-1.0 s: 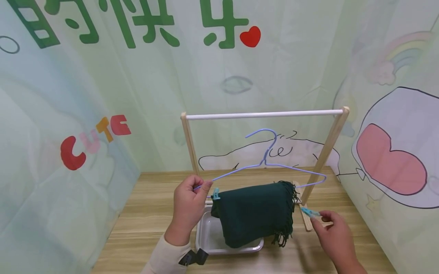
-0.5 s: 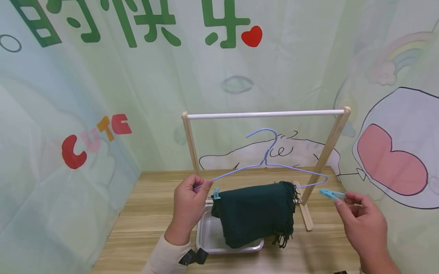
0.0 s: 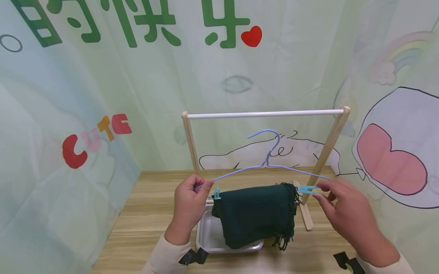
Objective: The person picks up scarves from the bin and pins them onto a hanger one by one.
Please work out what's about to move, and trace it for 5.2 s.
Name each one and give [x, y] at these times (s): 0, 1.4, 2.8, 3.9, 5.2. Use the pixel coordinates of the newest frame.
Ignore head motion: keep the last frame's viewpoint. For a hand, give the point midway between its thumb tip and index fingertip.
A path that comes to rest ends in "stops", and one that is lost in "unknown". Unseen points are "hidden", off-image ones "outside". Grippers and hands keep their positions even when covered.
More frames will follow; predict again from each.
blue wire hanger: [266, 167] [270, 169] [272, 174] [287, 157] [275, 145]
dark green fringed scarf: [257, 215] [259, 216] [262, 223] [273, 209] [269, 192]
light blue clothespin: [307, 190] [301, 187] [309, 201] [322, 196] [303, 182]
light blue clothespin: [217, 194] [220, 195] [220, 197] [234, 173] [241, 157]
left hand: [202, 183] [206, 187] [205, 186] [189, 160] [189, 164]
right hand: [306, 191] [292, 183] [314, 189] [334, 184] [311, 174]

